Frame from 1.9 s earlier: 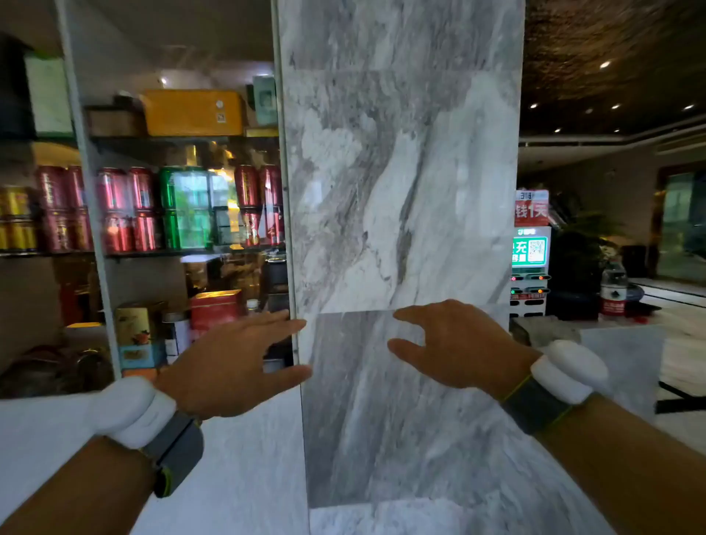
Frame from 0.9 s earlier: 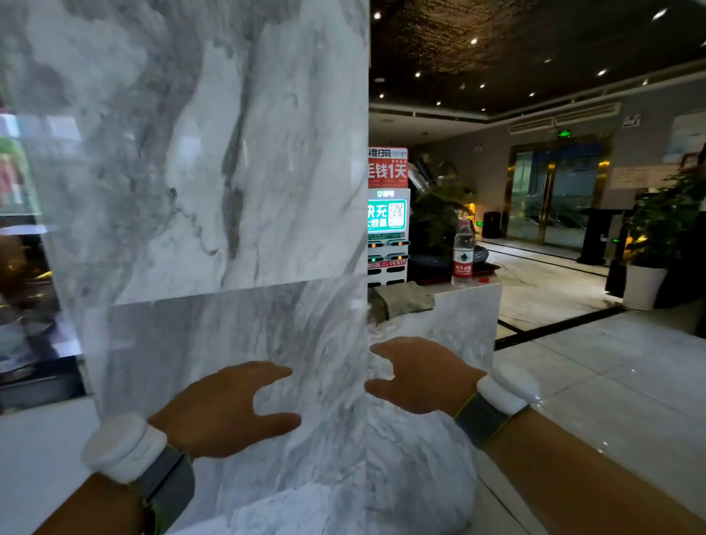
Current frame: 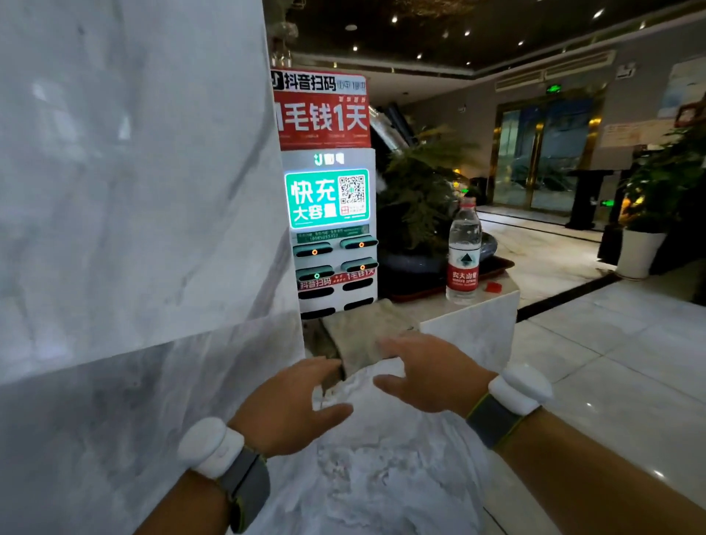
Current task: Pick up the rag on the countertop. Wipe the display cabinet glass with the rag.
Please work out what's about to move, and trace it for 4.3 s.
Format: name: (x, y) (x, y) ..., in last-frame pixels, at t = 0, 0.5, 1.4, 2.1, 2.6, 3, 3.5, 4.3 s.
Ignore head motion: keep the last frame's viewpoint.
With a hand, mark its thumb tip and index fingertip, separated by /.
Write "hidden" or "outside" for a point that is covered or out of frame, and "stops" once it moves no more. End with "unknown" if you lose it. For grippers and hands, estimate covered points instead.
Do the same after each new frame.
gray-brown cloth rag: (364, 334) (369, 333) (372, 329) (227, 428) outside hidden hidden hidden
left hand: (356, 400)/(346, 350) (384, 340)/(353, 319) (354, 338)/(358, 319) (180, 453)/(198, 432) unknown
right hand: (371, 373)/(372, 335) (377, 351)/(365, 309) (387, 326)/(376, 319) (246, 419)/(237, 402) outside unknown

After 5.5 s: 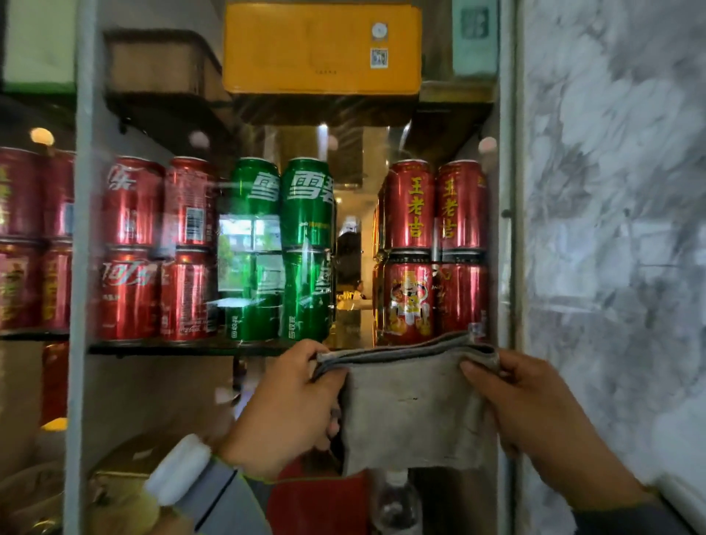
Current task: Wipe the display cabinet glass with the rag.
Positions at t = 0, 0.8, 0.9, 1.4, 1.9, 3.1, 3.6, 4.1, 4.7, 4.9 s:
gray-brown cloth rag: (408, 406) (415, 361) (414, 339) (391, 199) (328, 282) (183, 160) (146, 392) (176, 171) (250, 391) (270, 319)
left hand: (342, 359)/(342, 366) (422, 395)/(414, 349) (417, 368)/(407, 316) (390, 229)/(378, 175) (328, 311)/(318, 255) (177, 181)/(164, 127) (147, 410)/(148, 356) (176, 198)/(157, 143) (247, 422)/(243, 360) (266, 350)/(258, 288)
right hand: (465, 360)/(460, 376) (428, 383)/(420, 343) (424, 356)/(420, 311) (402, 222)/(404, 175) (338, 304)/(341, 259) (196, 186)/(202, 145) (157, 417)/(162, 377) (188, 196)/(191, 152) (255, 419)/(259, 366) (278, 351)/(282, 300)

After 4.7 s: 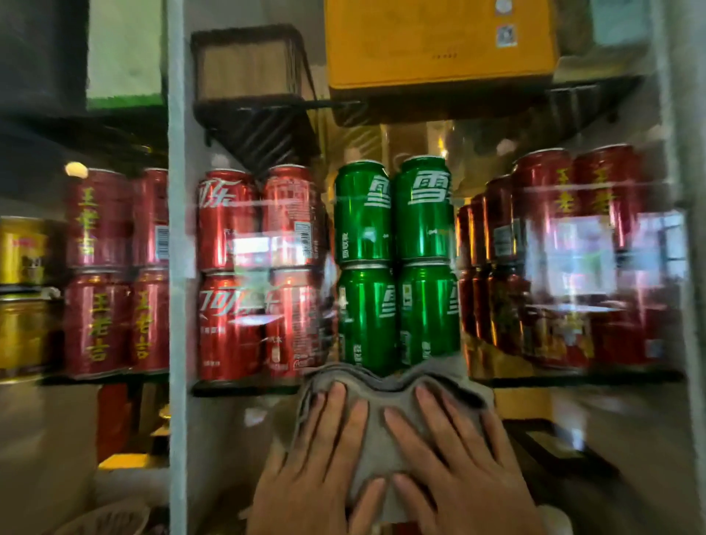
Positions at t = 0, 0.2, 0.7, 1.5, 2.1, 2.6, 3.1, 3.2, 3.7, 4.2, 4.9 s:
gray-brown cloth rag: (378, 436) (399, 347) (458, 191) (527, 333) (288, 414) (275, 412) (517, 394) (552, 392) (563, 400) (571, 403) outside
left hand: (382, 475)/(362, 397) (400, 386)/(381, 311) (462, 226)/(437, 160) (534, 383)/(512, 312) (287, 456)/(277, 382) (279, 456)/(257, 379) (522, 444)/(492, 364) (554, 440)/(528, 360) (564, 480)/(537, 389) (544, 475)/(544, 440) (628, 456)/(670, 487)
right hand: (392, 472)/(384, 404) (415, 386)/(410, 323) (478, 216)/(475, 161) (543, 363)/(534, 299) (306, 468)/(307, 396) (298, 462)/(292, 395) (536, 445)/(527, 373) (568, 441)/(559, 369) (592, 475)/(579, 375) (643, 473)/(612, 439) outside

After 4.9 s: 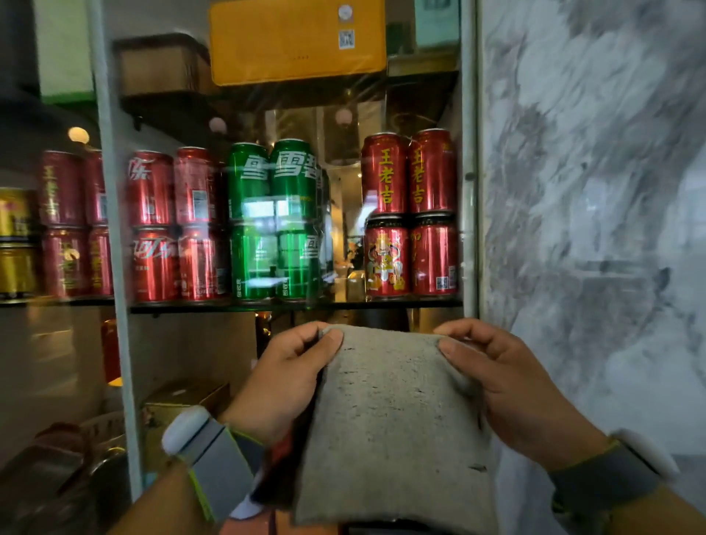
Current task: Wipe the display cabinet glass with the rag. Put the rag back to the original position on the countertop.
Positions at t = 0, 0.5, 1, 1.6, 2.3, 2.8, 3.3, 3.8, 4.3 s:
gray-brown cloth rag: (394, 425) outside hidden hidden outside outside outside outside outside
left hand: (343, 331)/(360, 347) (382, 457)/(384, 453) unknown
right hand: (439, 348)/(430, 342) outside outside unknown

